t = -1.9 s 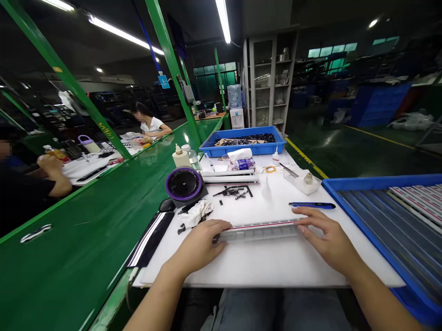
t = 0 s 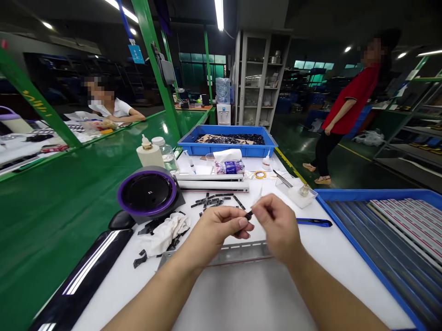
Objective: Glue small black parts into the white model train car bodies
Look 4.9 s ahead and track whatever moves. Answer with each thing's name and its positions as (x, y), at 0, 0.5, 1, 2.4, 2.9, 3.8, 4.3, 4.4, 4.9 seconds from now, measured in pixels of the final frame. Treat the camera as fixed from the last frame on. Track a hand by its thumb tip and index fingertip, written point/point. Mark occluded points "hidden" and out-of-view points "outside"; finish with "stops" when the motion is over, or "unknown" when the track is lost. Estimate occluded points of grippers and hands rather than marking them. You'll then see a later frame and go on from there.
white model train car body with red stripe: (224, 255) (224, 255) (224, 255) (193, 256) (178, 270) (198, 261) (202, 251) (182, 270) (182, 265)
small black plastic part: (249, 216) (232, 208) (246, 213) (264, 201) hidden hidden hidden hidden hidden
left hand: (252, 221)/(250, 224) (231, 198)/(225, 196) (243, 217)/(244, 222) (232, 247)/(232, 238) (236, 245)/(233, 235) (203, 236)/(223, 232) (201, 243)/(209, 235) (229, 256)/(240, 245) (253, 251)/(257, 239)
right hand: (254, 208)/(255, 218) (245, 206)/(243, 208) (250, 207)/(253, 213) (266, 200)/(269, 203) (257, 233)/(253, 238) (259, 247)/(252, 232) (260, 251)/(249, 226) (266, 250)/(249, 228) (280, 223)/(269, 220)

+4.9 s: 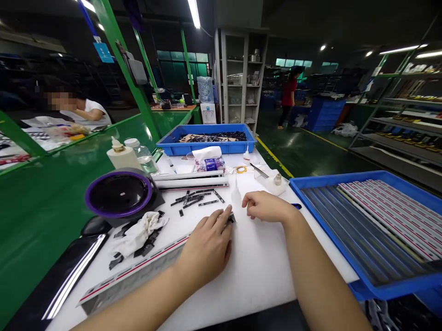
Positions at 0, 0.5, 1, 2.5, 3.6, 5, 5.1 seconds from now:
white model train car body with red stripe: (159, 262) (154, 265) (146, 259) (150, 255) (151, 254) (153, 250) (154, 250)
white squeeze glue bottle with long nozzle: (236, 195) (239, 195) (245, 186) (246, 198) (258, 178) (247, 185) (248, 186)
left hand: (226, 240)/(232, 229) (220, 227)/(228, 225) (216, 229)/(224, 230) (217, 229)/(225, 228) (215, 229)/(225, 228) (218, 226)/(224, 225) (219, 226)/(224, 226)
right hand: (252, 212)/(244, 210) (237, 196)/(239, 180) (243, 179)/(239, 172) (239, 188)/(237, 201) (260, 171)/(256, 177) (248, 180)/(248, 181) (247, 180)/(247, 182)

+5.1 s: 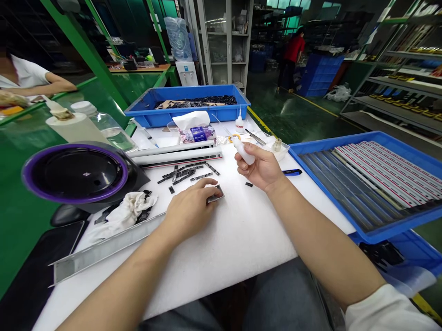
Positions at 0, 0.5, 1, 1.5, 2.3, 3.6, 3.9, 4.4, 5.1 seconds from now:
white squeeze glue bottle with long nozzle: (245, 152) (248, 152) (250, 155) (236, 172) (234, 172) (235, 170) (261, 144) (236, 157) (230, 166)
right hand: (244, 145)/(243, 148) (247, 144)/(247, 147) (242, 146)/(238, 162) (223, 169)/(227, 181) (221, 168)/(227, 182) (223, 167)/(228, 180) (268, 129)/(256, 146) (229, 158)/(232, 151) (259, 142)/(259, 138)

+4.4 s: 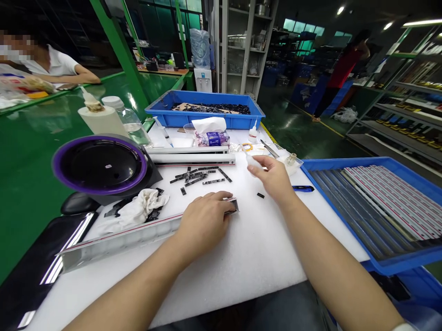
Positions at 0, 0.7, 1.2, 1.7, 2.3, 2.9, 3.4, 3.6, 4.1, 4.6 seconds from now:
white squeeze glue bottle with long nozzle: (253, 166) (246, 175) stops
thin metal needle applicator: hidden (282, 150) (289, 156) (241, 191) (242, 190) (308, 150) (302, 153) (292, 150) hidden hidden
right hand: (247, 166)/(249, 159) (278, 154)/(278, 151) (297, 147)/(296, 149) (243, 180)/(248, 185) (241, 181)/(246, 185) (326, 139)/(323, 143) (302, 145)/(304, 141) (293, 147)/(289, 148) (266, 163)/(262, 164) (262, 193)/(260, 192)

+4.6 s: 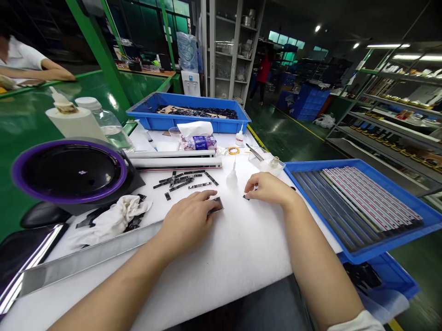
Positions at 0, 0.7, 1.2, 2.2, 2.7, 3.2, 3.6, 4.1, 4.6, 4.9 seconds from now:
white model train car body with red stripe: (126, 245) (159, 243) (171, 248) (192, 258) (197, 251) (200, 244) (203, 238) (201, 237) (208, 234) (211, 236)
small black plastic part: (246, 197) (245, 178) hidden hidden hidden hidden hidden hidden hidden hidden
white squeeze glue bottle with long nozzle: (232, 177) (232, 177) (232, 177) (232, 177) (232, 177) (232, 177) (232, 177) (232, 178) (160, 195) (174, 192)
left hand: (213, 210)/(221, 210) (221, 242)/(233, 223) unknown
right hand: (248, 196)/(246, 195) (248, 181)/(242, 176) (249, 170)/(249, 169) (130, 298)/(117, 306) (129, 290)/(124, 289) (166, 263)/(156, 273) (180, 239)/(178, 233) (229, 186)/(230, 177) (144, 199)/(156, 177) (172, 188)/(167, 193)

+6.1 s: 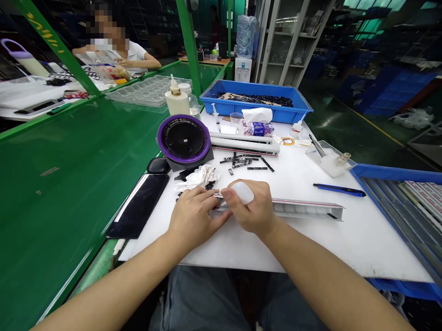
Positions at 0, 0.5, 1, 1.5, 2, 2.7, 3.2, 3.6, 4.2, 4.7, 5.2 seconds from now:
white model train car body with red stripe: (276, 207) (276, 208) (276, 206) (275, 207) (276, 207) (265, 205) (265, 203) (263, 203) (263, 204) (264, 206) (270, 210)
white squeeze glue bottle with long nozzle: (239, 193) (240, 191) (241, 190) (241, 190) (242, 190) (326, 142) (294, 166) stops
thin metal needle applicator: hidden hidden hidden hidden hidden hidden hidden (352, 150) (349, 151) (298, 183) (219, 216)
right hand: (224, 191)/(231, 205) (225, 190)/(232, 203) (226, 188)/(234, 202) (227, 188)/(235, 203) (228, 188)/(235, 203) (329, 142)/(320, 134) (298, 172)/(296, 162) (362, 141)/(365, 140) (354, 142)/(352, 144) (346, 176)/(334, 176) (229, 215)/(225, 210)

